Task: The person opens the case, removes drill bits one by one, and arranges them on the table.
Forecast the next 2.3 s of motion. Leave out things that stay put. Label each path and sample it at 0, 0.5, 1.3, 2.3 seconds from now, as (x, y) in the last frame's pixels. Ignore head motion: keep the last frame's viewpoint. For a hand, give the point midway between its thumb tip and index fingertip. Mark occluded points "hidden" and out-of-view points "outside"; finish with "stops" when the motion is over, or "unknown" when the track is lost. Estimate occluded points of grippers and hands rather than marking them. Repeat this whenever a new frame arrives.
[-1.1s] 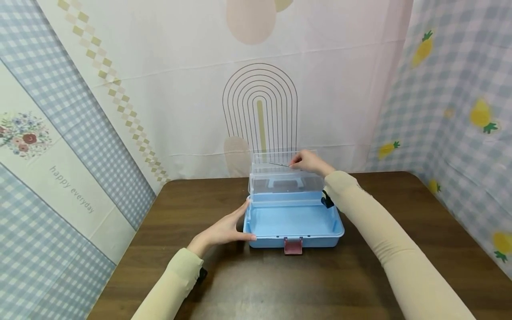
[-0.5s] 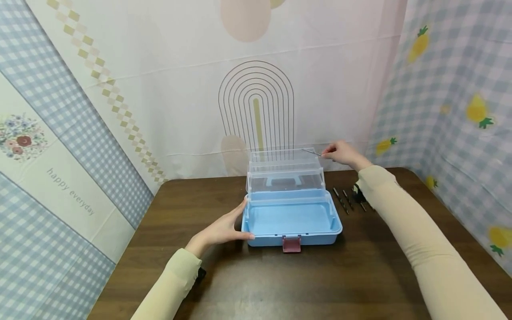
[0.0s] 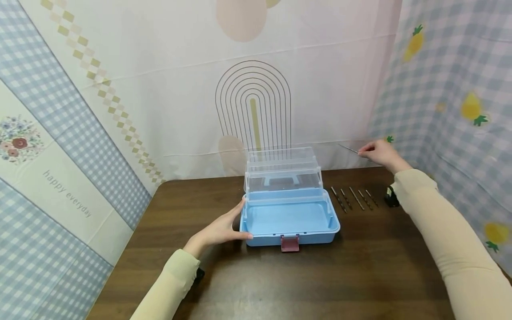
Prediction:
thin metal drill bit: (350, 149) (373, 151) hidden (382, 198)
right hand: (360, 153) (386, 157) unknown

